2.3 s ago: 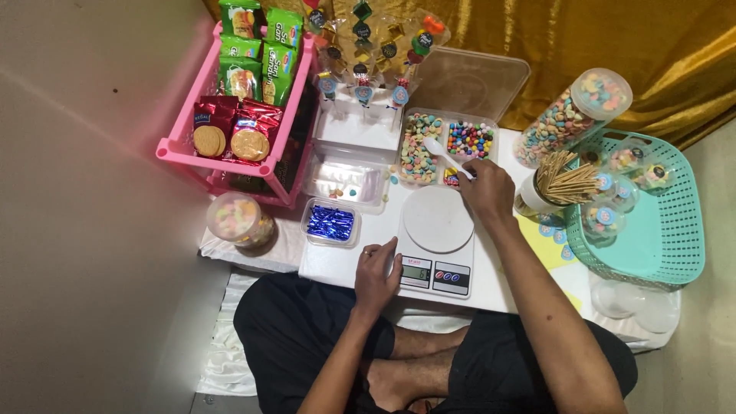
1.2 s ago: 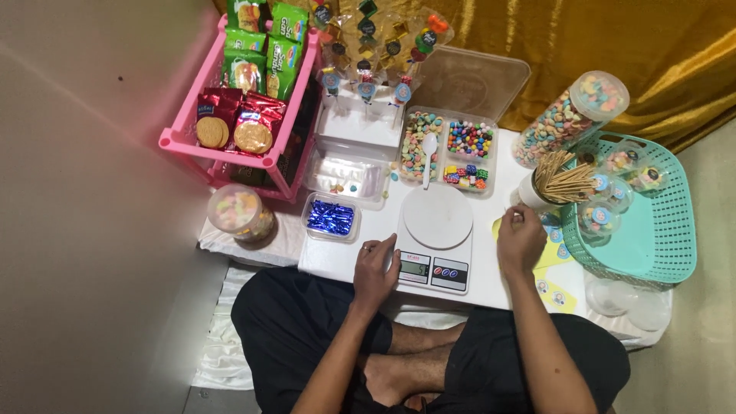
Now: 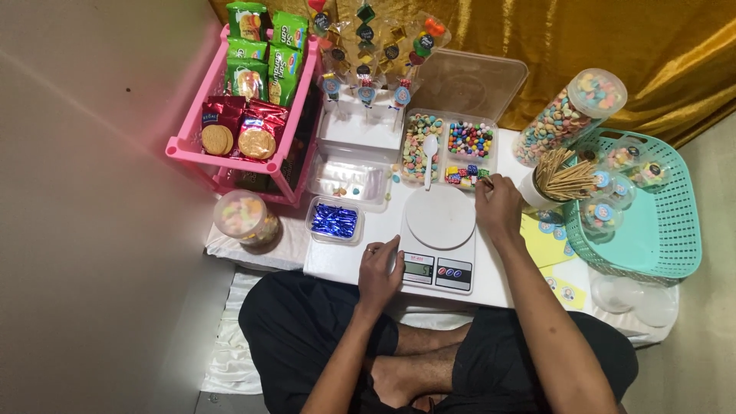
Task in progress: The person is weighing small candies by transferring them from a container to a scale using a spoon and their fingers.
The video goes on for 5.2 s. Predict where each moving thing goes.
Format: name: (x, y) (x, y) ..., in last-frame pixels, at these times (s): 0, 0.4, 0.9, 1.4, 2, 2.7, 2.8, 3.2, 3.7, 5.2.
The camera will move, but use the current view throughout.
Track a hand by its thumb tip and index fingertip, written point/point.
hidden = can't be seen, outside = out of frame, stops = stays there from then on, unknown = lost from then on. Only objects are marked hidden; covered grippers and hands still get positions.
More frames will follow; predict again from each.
yellow square candy: hidden hidden hidden hidden (413, 275) (420, 233) (421, 235) (424, 238) (427, 242) (428, 250)
wooden skewer: (488, 184) (469, 172) (473, 181) (421, 291) (434, 291) (428, 263) (428, 262) (430, 263) (431, 266) (430, 269)
left hand: (402, 254)/(400, 238) (402, 254)/(401, 238) (402, 255)/(400, 240) (412, 271)/(419, 265) (408, 271)/(418, 266) (414, 228)/(422, 224) (415, 229)/(423, 226) (418, 232)/(427, 229) (422, 237)/(430, 232) (425, 244)/(400, 218)
right hand: (482, 186)/(485, 188) (466, 178)/(469, 182) (466, 189)/(465, 184) (419, 281)/(416, 273) (440, 300)/(426, 286) (431, 274)/(427, 261) (431, 274)/(427, 262) (434, 273)/(429, 261) (432, 273)/(429, 263) (430, 271)/(445, 255)

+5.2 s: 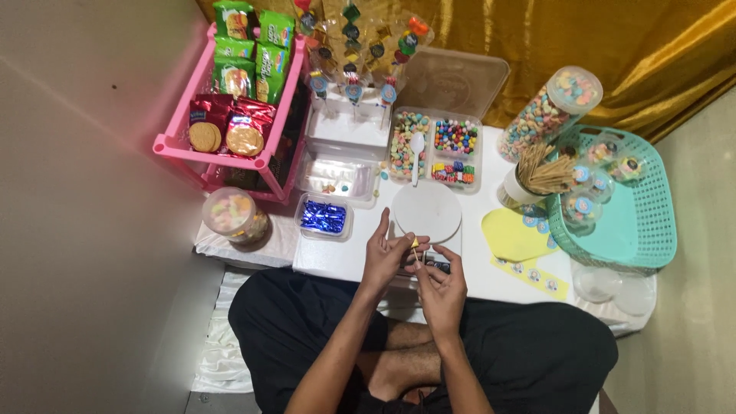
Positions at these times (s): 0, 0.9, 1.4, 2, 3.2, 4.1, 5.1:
wooden skewer: (417, 261) (417, 259) (417, 263) (418, 262) (420, 264) (421, 245) (417, 270)
left hand: (412, 236)/(388, 212) (408, 236)/(415, 235) (411, 240)/(418, 239) (412, 240)/(420, 240) (417, 246)/(425, 244) (427, 261)/(434, 257) (412, 251)/(421, 250)
right hand: (418, 262)/(432, 247) (417, 278)/(415, 272) (419, 280)/(415, 275) (418, 278)/(415, 273) (420, 277)/(416, 273) (424, 277)/(420, 271) (416, 282)/(410, 276)

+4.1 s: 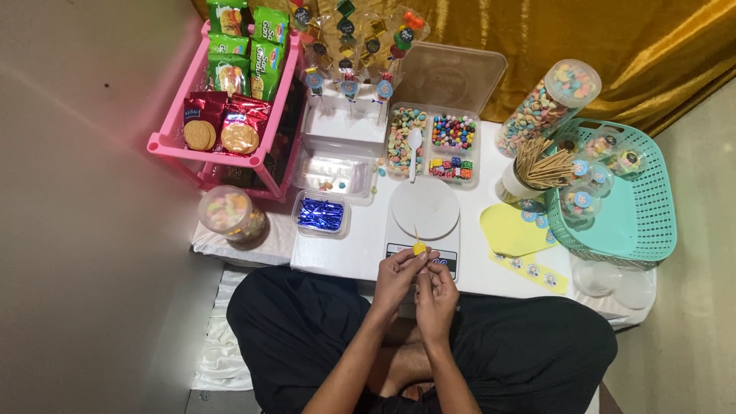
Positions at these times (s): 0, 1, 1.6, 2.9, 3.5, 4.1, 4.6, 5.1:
yellow square candy: (420, 248) (408, 240) (408, 233) (440, 159) hidden hidden hidden hidden
wooden skewer: (419, 241) (415, 266) (417, 267) (478, 241) (469, 239) stops
left hand: (425, 257)/(431, 253) (410, 247)/(419, 246) (411, 239)/(419, 240) (437, 166)/(435, 166) (445, 159)/(443, 161) (446, 159)/(443, 156) (455, 163)/(456, 161) (459, 155)/(458, 155)
right hand: (422, 273)/(418, 267) (414, 278)/(408, 272) (416, 282)/(410, 273) (479, 252)/(478, 246) (472, 252)/(469, 248) stops

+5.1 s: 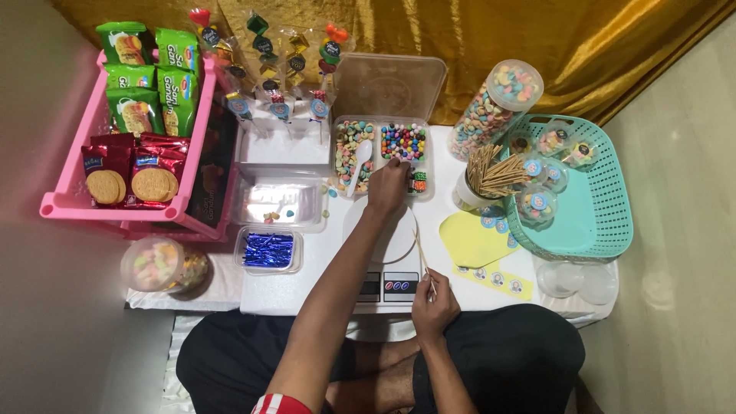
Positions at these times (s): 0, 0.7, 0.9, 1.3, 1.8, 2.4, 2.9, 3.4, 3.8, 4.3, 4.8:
blue square candy: hidden (383, 237) (363, 250) (352, 256) (352, 263) hidden hidden hidden hidden hidden hidden
wooden skewer: (424, 262) (411, 287) (389, 295) (380, 304) (375, 309) (489, 261) (527, 193) (497, 181) hidden hidden hidden
wooden skewer: hidden hidden hidden hidden hidden hidden hidden hidden hidden (491, 177) (507, 165)
left hand: (406, 173)/(406, 173) (389, 242)/(389, 236) (370, 253)/(373, 248) (348, 255)/(354, 259) (346, 257)/(348, 259) (362, 250)/(362, 251) (361, 254)/(363, 255) stops
right hand: (431, 277)/(427, 272) (412, 297)/(411, 290) (393, 311)/(392, 304) (382, 320)/(381, 312) (377, 323)/(376, 313) (484, 245)/(485, 246) (532, 191)/(542, 187) (507, 190)/(509, 177) (494, 175)/(495, 158) (483, 177)/(481, 167) (512, 160)/(516, 146)

